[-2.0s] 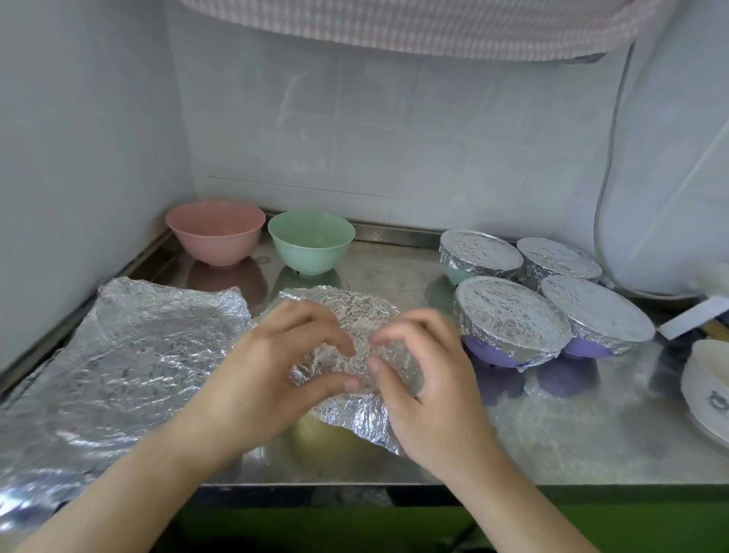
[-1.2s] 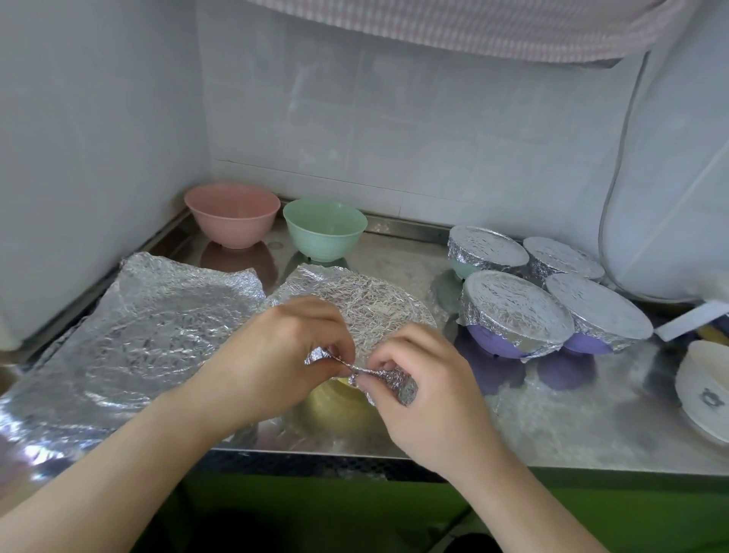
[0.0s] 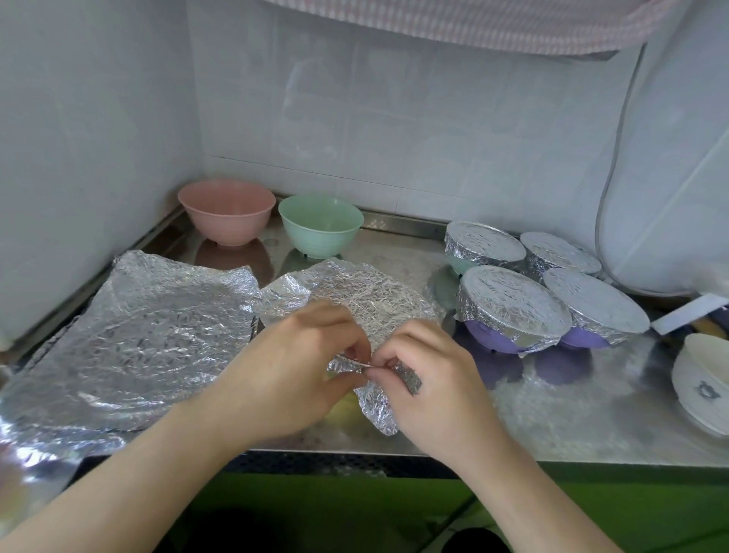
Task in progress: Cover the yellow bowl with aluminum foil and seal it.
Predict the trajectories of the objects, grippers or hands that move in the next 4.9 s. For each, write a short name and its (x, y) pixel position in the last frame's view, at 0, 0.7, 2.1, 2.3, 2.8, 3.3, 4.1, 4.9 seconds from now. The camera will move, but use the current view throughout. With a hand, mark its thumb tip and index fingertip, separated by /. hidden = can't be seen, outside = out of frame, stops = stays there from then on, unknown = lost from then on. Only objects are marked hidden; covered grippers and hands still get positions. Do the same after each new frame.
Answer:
aluminum foil sheet: (359, 311) (373, 317) (380, 316) (384, 314) (387, 314) (374, 315) stops
yellow bowl: (351, 365) (362, 368) (372, 367) (376, 366) (374, 367) (361, 365) (352, 366) (356, 368)
left hand: (368, 380)/(363, 364) (361, 372)/(361, 367) (369, 366)/(362, 359) (379, 378)/(376, 360) (369, 371)/(367, 362) (359, 378)/(352, 363) (354, 378)/(347, 365) (354, 374)/(351, 364)
right hand: (372, 366)/(383, 371) (384, 370)/(394, 370) (391, 373)/(404, 365) (385, 371)/(399, 368) (375, 365)/(385, 369) (362, 365)/(368, 369) stops

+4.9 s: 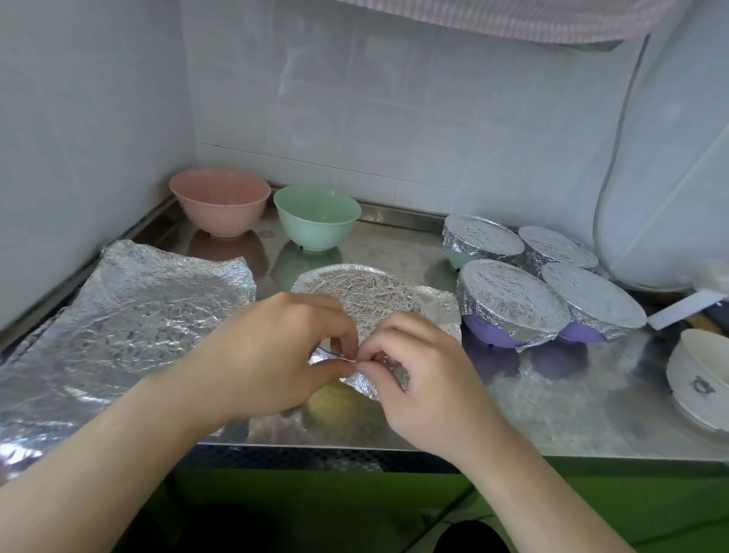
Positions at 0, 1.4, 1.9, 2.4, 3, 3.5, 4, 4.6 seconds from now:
left hand: (351, 368)/(349, 358) (354, 364)/(347, 352) (347, 358)/(339, 345) (355, 356)/(349, 346) (356, 357)/(351, 346) (369, 364)/(358, 354) (362, 361)/(355, 349) (351, 371)/(353, 343)
right hand: (362, 358)/(367, 363) (370, 369)/(380, 359) (386, 359)/(389, 356) (370, 364)/(385, 354) (366, 378)/(386, 352) (371, 360)/(380, 358) (373, 359)/(383, 355) (382, 353)/(392, 358)

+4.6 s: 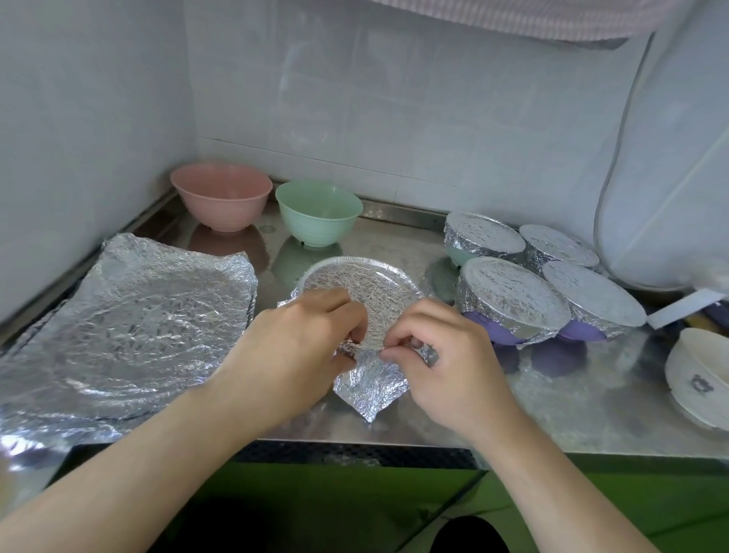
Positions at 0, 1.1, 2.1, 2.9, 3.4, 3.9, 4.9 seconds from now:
left hand: (353, 366)/(356, 338) (364, 350)/(358, 344) (363, 350)/(358, 339) (361, 349)/(357, 339) (359, 355)/(357, 342) (355, 353)/(353, 346) (369, 364)/(360, 349)
right hand: (384, 349)/(395, 353) (391, 346)/(399, 346) (390, 344)/(394, 347) (383, 345)/(392, 348) (382, 340)/(383, 346) (372, 348)/(379, 350) (377, 346)/(379, 351)

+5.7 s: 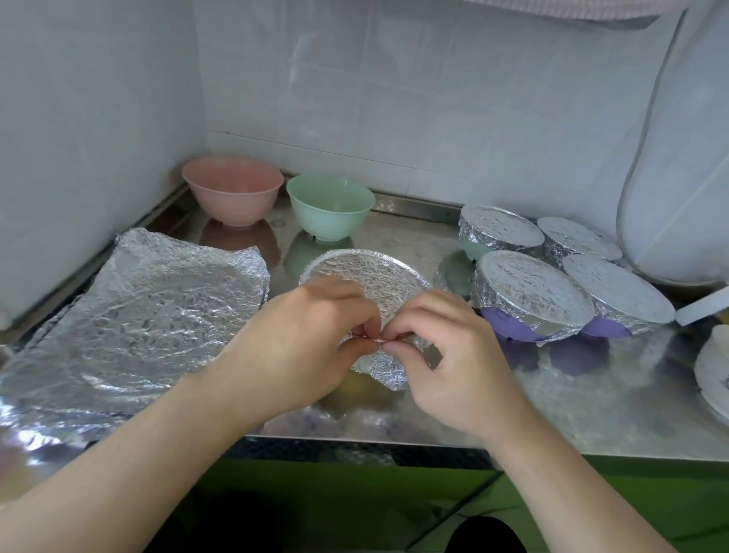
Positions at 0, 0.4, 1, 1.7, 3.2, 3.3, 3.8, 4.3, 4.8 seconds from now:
aluminum foil sheet: (369, 293) (358, 272) (349, 259) (347, 258) (350, 260) (351, 261) (354, 258) (353, 255) (350, 252)
yellow bowl: (362, 344) (355, 317) (347, 298) (349, 301) (346, 311) (347, 311) (347, 307) (349, 301) (347, 297)
left hand: (378, 348)/(371, 341) (354, 318)/(350, 311) (337, 291)/(338, 294) (347, 301)/(345, 295) (343, 302)/(340, 296) (343, 302)/(341, 296) (351, 296)/(348, 290) stops
right hand: (390, 340)/(394, 344) (373, 314)/(381, 316) (382, 289)/(388, 290) (363, 288)/(368, 296) (359, 292)/(373, 295) (361, 297)/(373, 294) (376, 288)/(383, 291) (382, 283)/(385, 291) (376, 292)/(394, 294)

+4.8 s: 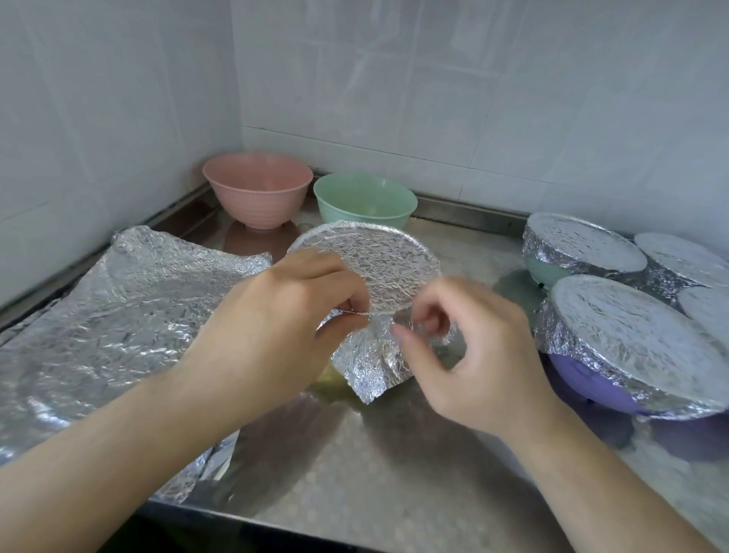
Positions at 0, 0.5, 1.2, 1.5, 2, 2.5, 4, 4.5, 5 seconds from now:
left hand: (361, 321)/(360, 314) (362, 324)/(361, 321) (365, 325)/(365, 321) (364, 328)/(366, 321) (362, 328)/(364, 321) (373, 335)/(373, 327) (372, 324)/(369, 319) (368, 326)/(367, 319) (367, 340)/(369, 316)
right hand: (399, 325)/(425, 331) (352, 342)/(395, 364) (378, 358)/(402, 378) (373, 358)/(381, 372) (363, 339)/(402, 315) (374, 339)/(399, 318) (373, 358)/(382, 369) (422, 346)/(404, 356) (387, 325)/(397, 323)

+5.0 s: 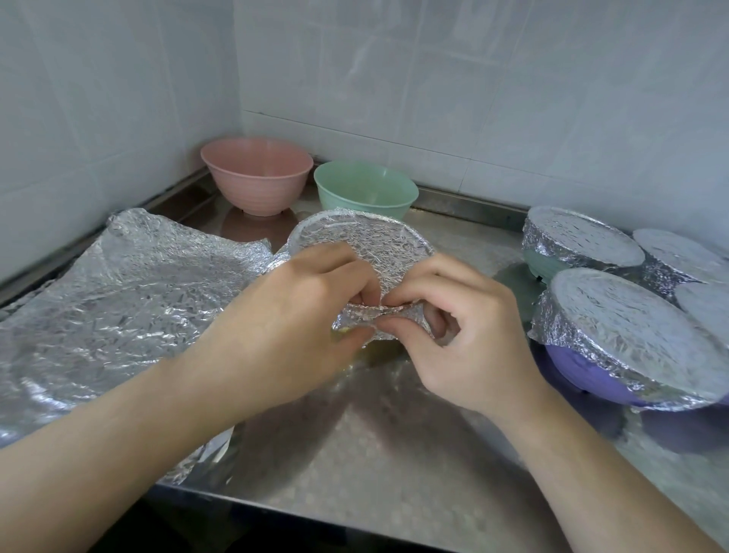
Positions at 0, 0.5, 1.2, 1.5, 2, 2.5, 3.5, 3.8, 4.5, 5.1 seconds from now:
left hand: (367, 327)/(369, 303) (355, 323)/(364, 300) (356, 308)/(356, 302) (352, 310)/(352, 303) (363, 315)/(365, 294) (356, 304)/(360, 298) (348, 314)/(353, 308) (349, 313)/(353, 307) (349, 326)/(330, 288) (378, 334)/(276, 208)
right hand: (387, 313)/(398, 311) (401, 301)/(404, 307) (383, 333)/(425, 305) (411, 332)/(433, 309) (393, 340)/(428, 312) (405, 318)/(412, 319) (384, 331)/(436, 264) (383, 333)/(437, 254) (392, 309)/(412, 303) (381, 321)/(438, 228)

